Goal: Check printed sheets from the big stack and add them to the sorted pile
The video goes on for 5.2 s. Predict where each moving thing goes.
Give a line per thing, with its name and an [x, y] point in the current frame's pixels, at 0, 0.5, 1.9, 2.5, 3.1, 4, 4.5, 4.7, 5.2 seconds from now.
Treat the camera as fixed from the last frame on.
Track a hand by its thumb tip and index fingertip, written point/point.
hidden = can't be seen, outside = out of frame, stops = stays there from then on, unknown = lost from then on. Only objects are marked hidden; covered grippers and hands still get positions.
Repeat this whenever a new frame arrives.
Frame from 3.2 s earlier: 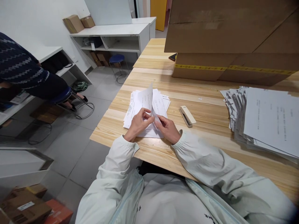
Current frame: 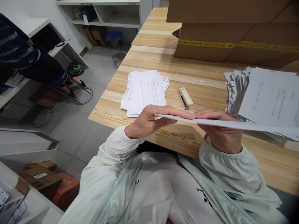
set of printed white sheets: [210, 123] [205, 115] [205, 129] [202, 132] [198, 136] [234, 111] [278, 100] stops
left hand: [180, 123]/[183, 118] [179, 117]/[180, 114] [187, 124]/[195, 119] [185, 123]/[193, 119] [182, 123]/[192, 119] [174, 127]/[181, 121] [151, 111]/[152, 108] [152, 113]/[153, 104] [150, 108]/[150, 104]
right hand: [196, 121]/[199, 116] [191, 120]/[192, 116] [223, 131]/[226, 121] [183, 97]/[180, 92] [173, 83]/[171, 82] [254, 120]/[247, 129] [298, 107]/outside [188, 116]/[185, 111] [163, 106]/[165, 97]

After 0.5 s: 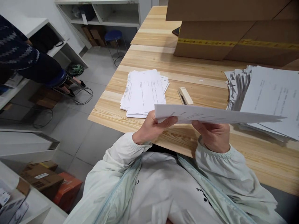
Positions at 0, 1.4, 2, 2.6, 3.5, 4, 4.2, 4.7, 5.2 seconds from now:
set of printed white sheets: [206, 115] [209, 128] [208, 132] [203, 135] [243, 110] [284, 97] stops
left hand: [179, 117]/[180, 114] [187, 124]/[195, 119] [185, 123]/[193, 118] [183, 123]/[192, 119] [174, 127]/[181, 121] [151, 111]/[152, 108] [152, 113]/[153, 104] [150, 108]/[150, 104] [148, 105]/[148, 101]
right hand: [191, 121]/[192, 116] [223, 130]/[227, 121] [183, 96]/[180, 91] [173, 83]/[171, 81] [256, 120]/[248, 129] outside [188, 116]/[185, 111] [163, 106]/[165, 97] [161, 102]/[165, 91]

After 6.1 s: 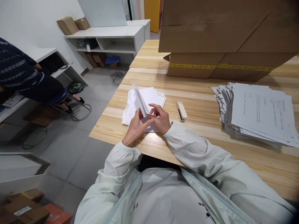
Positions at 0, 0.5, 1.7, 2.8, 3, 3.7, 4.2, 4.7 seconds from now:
set of printed white sheets: [143, 104] [138, 106] [150, 104] [187, 116] [169, 129] [182, 126] [188, 130] [207, 158]
left hand: [153, 119]/[147, 109] [125, 112]/[126, 112] [161, 122]/[154, 119] [138, 122]/[141, 119] [140, 121]/[145, 119] [154, 129]/[162, 126] [161, 129]/[165, 119] [187, 149]/[193, 146]
right hand: [147, 115]/[149, 106] [159, 108]/[159, 106] [156, 103]/[156, 113] unknown

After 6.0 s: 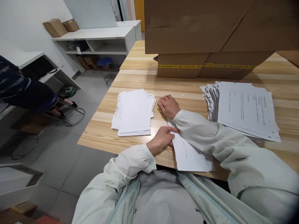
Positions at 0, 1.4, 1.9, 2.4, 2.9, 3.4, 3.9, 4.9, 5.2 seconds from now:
set of printed white sheets: [189, 151] [241, 107] stops
left hand: [174, 137]/[179, 132] [141, 128]/[141, 124] [142, 126]/[140, 120] [137, 121]/[137, 117] [125, 120]/[131, 114] [133, 124]/[134, 118] [138, 124]/[139, 121] stops

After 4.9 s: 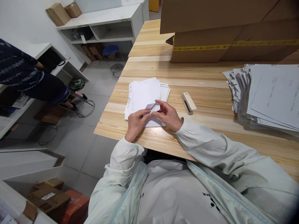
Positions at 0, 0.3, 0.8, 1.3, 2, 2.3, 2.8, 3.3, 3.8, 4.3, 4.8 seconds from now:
set of mostly blank white sheets: [145, 98] [145, 98] [145, 98] [145, 98] [146, 98] [146, 97] [146, 98] [146, 98] [146, 98] [135, 97] [138, 97]
left hand: [151, 113]/[150, 111] [151, 113]/[150, 111] [151, 114]/[150, 111] [151, 114]/[149, 111] [149, 113]/[143, 108] [149, 114]/[145, 110] [149, 112]/[147, 111] [149, 112]/[148, 112] [148, 112]/[147, 111] [119, 110]/[119, 114] [137, 111]/[137, 112]
right hand: [152, 112]/[154, 101] [152, 114]/[154, 100] [153, 116]/[154, 99] [152, 117]/[153, 99] [150, 109]/[154, 110] [146, 110]/[152, 110] [148, 110]/[152, 109] [147, 110]/[152, 110] [149, 109]/[152, 110] [155, 110]/[157, 115] [154, 111]/[157, 117]

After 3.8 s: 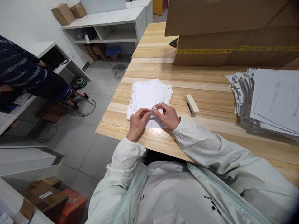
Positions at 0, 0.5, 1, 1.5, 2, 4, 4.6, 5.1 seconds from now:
set of mostly blank white sheets: [149, 98] [138, 98] [141, 98] [149, 99] [148, 106] [218, 139] [217, 136] [218, 143]
left hand: [150, 112]/[150, 112] [122, 110]/[121, 114] [140, 111]/[140, 112] [151, 116]/[150, 112] [135, 120]/[137, 112] [201, 139]/[208, 134] [199, 135]/[205, 129] [198, 134]/[204, 129]
right hand: [152, 110]/[154, 111] [158, 111]/[159, 116] [157, 112]/[159, 118] [156, 106]/[159, 111] [164, 120]/[166, 121] [227, 126]/[229, 136] [241, 126]/[238, 122] [177, 93]/[173, 92]

